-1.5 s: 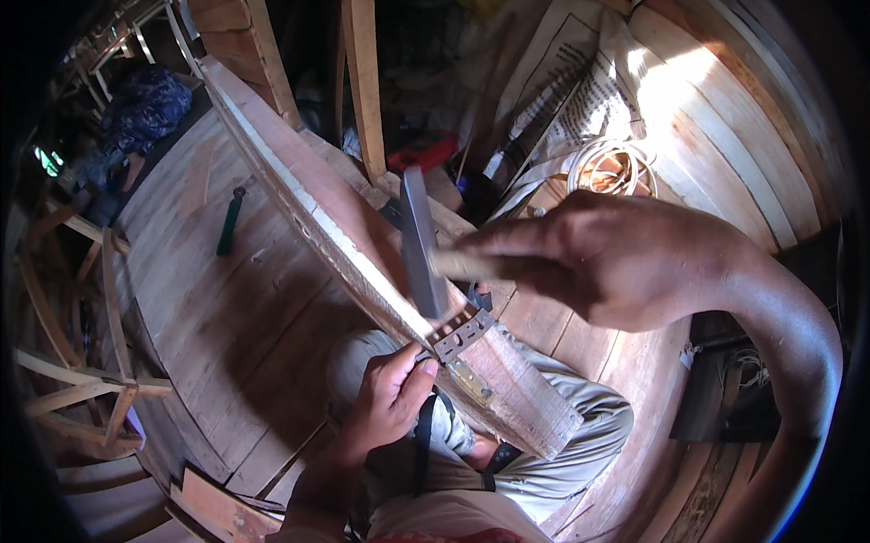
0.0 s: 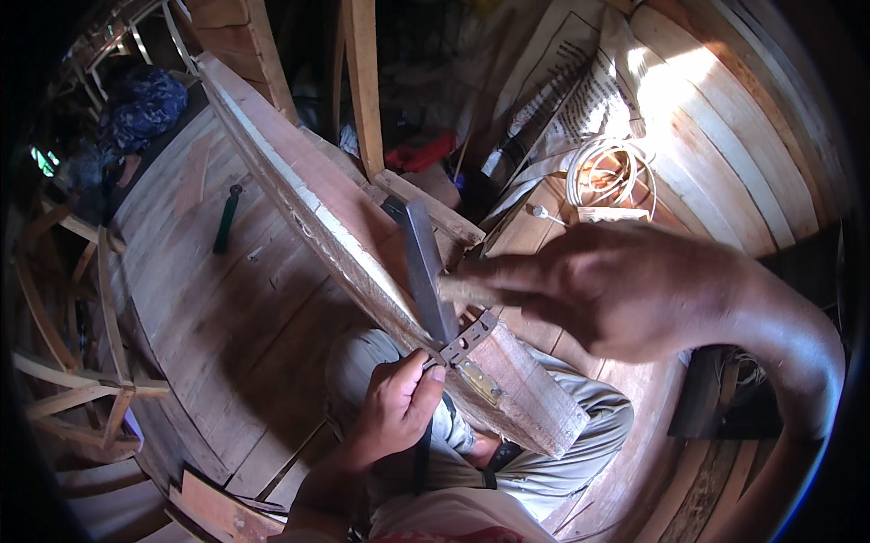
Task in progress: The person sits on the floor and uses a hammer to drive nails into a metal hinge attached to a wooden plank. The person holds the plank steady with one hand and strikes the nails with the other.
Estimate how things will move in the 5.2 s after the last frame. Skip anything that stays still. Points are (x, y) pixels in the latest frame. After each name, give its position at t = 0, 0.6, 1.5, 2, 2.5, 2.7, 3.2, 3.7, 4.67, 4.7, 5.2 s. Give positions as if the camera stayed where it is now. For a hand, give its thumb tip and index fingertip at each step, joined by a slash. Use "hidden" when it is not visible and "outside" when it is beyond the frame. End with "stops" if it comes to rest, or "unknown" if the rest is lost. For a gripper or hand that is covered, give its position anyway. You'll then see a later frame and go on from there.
hammer with wooden handle: (451, 288) (447, 244) (442, 229) (441, 247) (459, 285) (479, 294) (473, 302) (504, 327) (465, 305) (463, 296) (434, 287)
slotted metal plate: (468, 339) (465, 339) (465, 339) (474, 339) (476, 343) (482, 346) (476, 348) (460, 357) (457, 345) (463, 343) (469, 345)
left hand: (439, 371)/(441, 368) (439, 374)/(442, 366) (438, 371)/(439, 372) (446, 371)/(444, 376) (453, 373)/(449, 373) (451, 372)/(457, 367) (445, 367)/(447, 371) (443, 365)/(444, 371) (441, 372)/(436, 383) stops
right hand: (523, 309)/(475, 269) (547, 298)/(497, 259) (537, 308)/(478, 254) (556, 320)/(493, 280) (566, 336)/(508, 278) (575, 340)/(516, 285) (558, 355)/(498, 287) (608, 396)/(538, 324) (561, 394)/(511, 302) (564, 387)/(506, 297) (559, 354)/(479, 283)

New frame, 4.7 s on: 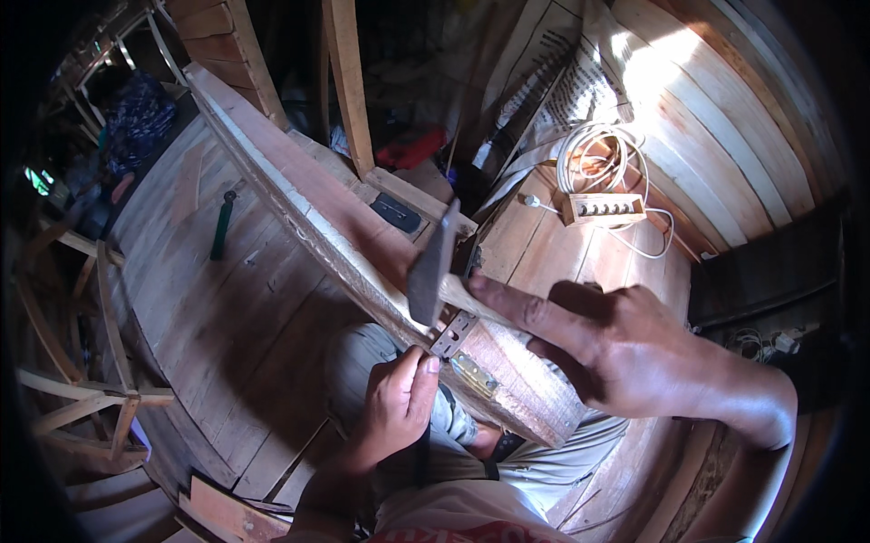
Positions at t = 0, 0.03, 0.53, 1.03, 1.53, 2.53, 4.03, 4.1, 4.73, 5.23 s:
hammer with wooden handle: (455, 291) (453, 282) (421, 272) (423, 292) (443, 298) (419, 271) (555, 264) (576, 274) (605, 359) (594, 378)
slotted metal plate: (454, 334) (460, 332) (466, 333) (469, 334) (490, 335) (485, 338) (478, 340) (460, 336) (489, 422) (544, 410)
left hand: (439, 361)/(434, 372) (439, 361)/(434, 372) (445, 370)/(437, 375) (451, 366)/(441, 372) (462, 367)/(459, 369) (462, 368)/(453, 376) (441, 361)/(444, 389) (426, 362)/(433, 384) (459, 445)/(453, 451) (505, 427)/(505, 428)
right hand: (557, 379)/(500, 286) (560, 371)/(494, 280) (549, 336)/(463, 266) (539, 339)/(453, 276) (550, 343)/(477, 280) (520, 317)/(434, 239) (595, 345)/(587, 257) (600, 349)/(603, 273) (593, 391)/(597, 353) (566, 407)/(577, 363)

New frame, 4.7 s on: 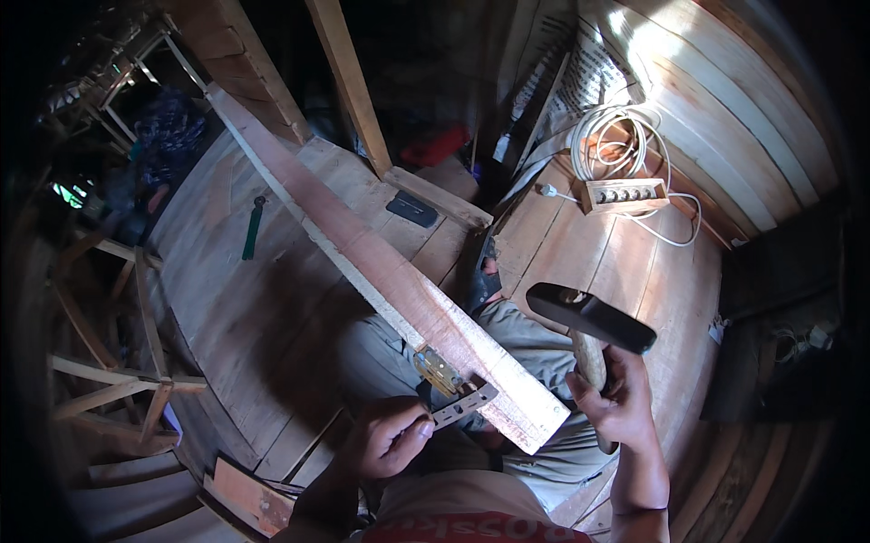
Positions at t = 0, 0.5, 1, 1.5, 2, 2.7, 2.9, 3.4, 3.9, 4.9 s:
hammer with wooden handle: (587, 346) (567, 365) (573, 343) (557, 322) (561, 319) (539, 391) (518, 413) (608, 389) (574, 407) (606, 395)
slotted metal plate: (462, 407) (514, 397) (513, 388) (509, 374) (507, 363) (494, 405) (484, 419) (485, 399) (468, 390) (471, 382)
left hand: (430, 428)/(426, 433) (475, 413)/(476, 414) (420, 385)/(435, 369) (433, 370)/(440, 355) (447, 377)/(444, 361) (445, 421)/(429, 410) (485, 451)/(480, 450) (476, 411)/(483, 412) (452, 405)/(452, 427) (459, 396)/(460, 400)
right hand: (574, 380)/(578, 340) (536, 395)/(548, 349) (551, 389)/(557, 342) (548, 368)/(560, 344) (543, 362)/(559, 334) (516, 439)/(535, 417) (493, 462)/(511, 421) (580, 426)/(586, 393) (564, 451)/(576, 411) (592, 410)/(602, 377)

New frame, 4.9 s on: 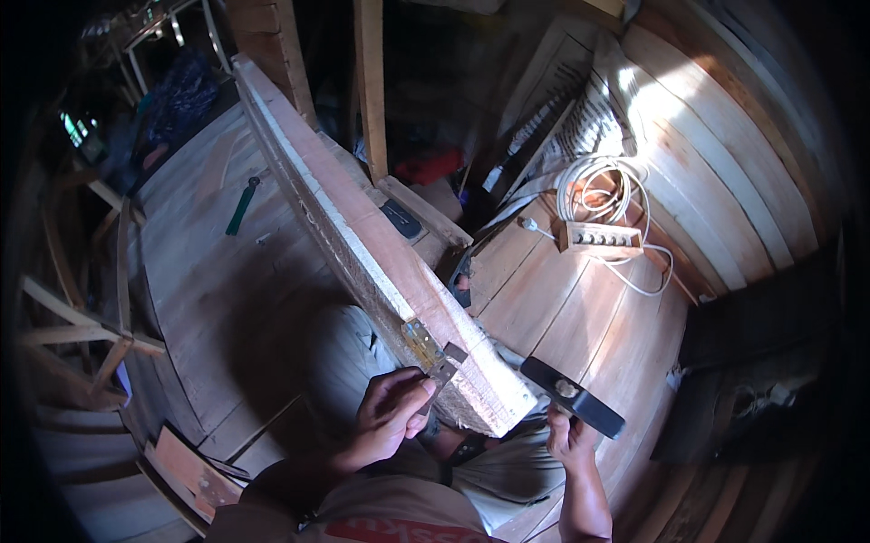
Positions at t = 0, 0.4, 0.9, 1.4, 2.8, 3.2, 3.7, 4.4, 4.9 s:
hammer with wooden handle: (565, 406) (541, 406) (528, 384) (533, 416) (532, 402) (515, 397) (533, 366) (531, 361) (537, 377)
left hand: (428, 384)/(429, 388) (426, 393)/(440, 397) (431, 399)/(442, 402) (429, 399)/(439, 398) (428, 391)/(421, 429) (427, 393)/(418, 429) (429, 408)/(425, 413) (438, 389)/(439, 409) (426, 377)/(416, 415)
right hand: (551, 418)/(562, 390) (538, 399)/(546, 373) (537, 378)/(551, 347) (539, 392)/(548, 361) (536, 400)/(556, 347) (524, 398)/(546, 349) (546, 382)/(549, 350) (550, 393)/(553, 364) (543, 393)/(552, 361)

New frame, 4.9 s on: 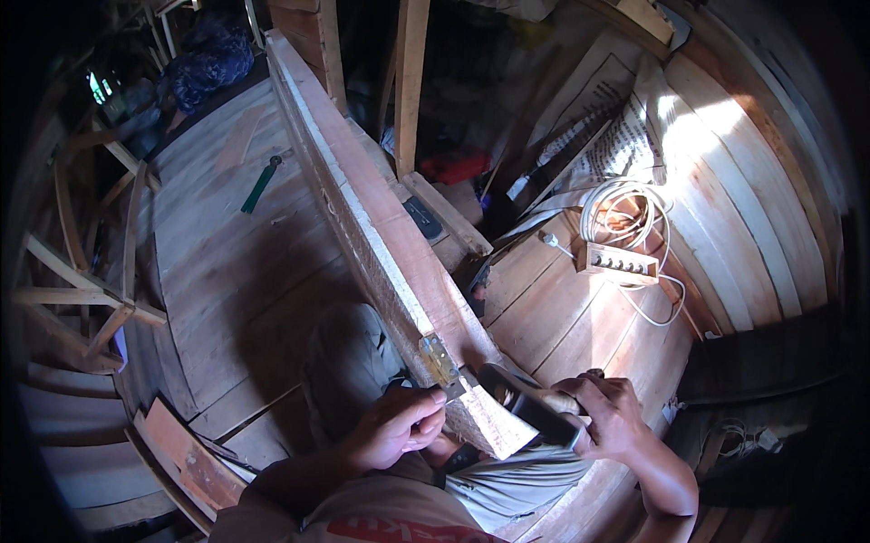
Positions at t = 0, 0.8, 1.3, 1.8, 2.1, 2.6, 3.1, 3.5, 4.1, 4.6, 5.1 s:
hammer with wooden handle: (546, 405) (528, 452) (511, 435) (568, 395) (545, 398) (530, 456) (511, 431) (548, 386) (543, 372) (551, 371) (554, 369)
slotted metal plate: (455, 388) (457, 390) (457, 388) (458, 388) (457, 390) (457, 385) (463, 378) (459, 387) (453, 383) (432, 432) (354, 305)
left hand: (436, 393)/(421, 430) (434, 397)/(420, 433) (433, 396)/(420, 431) (435, 394)/(422, 431) (437, 392)/(423, 431) (434, 388)/(419, 426) (433, 390)/(420, 423) (435, 389)/(419, 428) (435, 395)/(449, 396) (408, 436)/(425, 424) (370, 313)/(367, 299)
right hand: (550, 421)/(563, 391) (536, 443)/(558, 402) (528, 430)/(551, 390) (563, 412)/(565, 394) (554, 415)/(561, 392) (532, 457)/(563, 416) (522, 438)/(553, 402) (555, 402)/(563, 384) (510, 412)/(523, 369) (511, 408)/(526, 376) (512, 407)/(532, 376)

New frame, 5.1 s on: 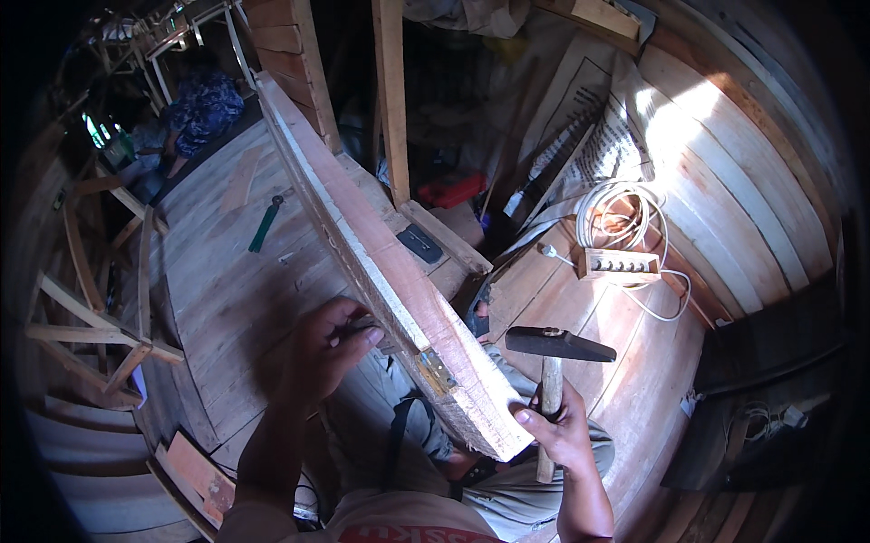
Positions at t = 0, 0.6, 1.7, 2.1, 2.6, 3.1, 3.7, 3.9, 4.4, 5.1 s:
hammer with wooden handle: (553, 373) (554, 371) (555, 371) (555, 373) (556, 372) (557, 372) (555, 374) (558, 368) (474, 291) (489, 326)
slotted metal plate: (357, 327) (458, 328) (439, 330) (438, 335) (438, 333) (435, 325) (446, 333) (448, 336) (439, 339) (447, 346)
left hand: (373, 334)/(370, 322) (454, 332)/(447, 320) (408, 346)/(397, 353) (408, 353)/(401, 358) (407, 354)/(403, 362) (412, 352)/(406, 362) (414, 346)/(404, 351) (416, 342)/(405, 344) (415, 342)/(400, 348) (423, 379)/(426, 388)
right hand: (515, 413)/(533, 383) (518, 409)/(538, 395) (519, 414)/(538, 397) (519, 415)/(538, 398) (520, 413)/(540, 400) (520, 411)/(539, 400) (520, 414)/(538, 399) (526, 402)/(538, 389) (459, 334)/(470, 319) (477, 358)/(472, 324)

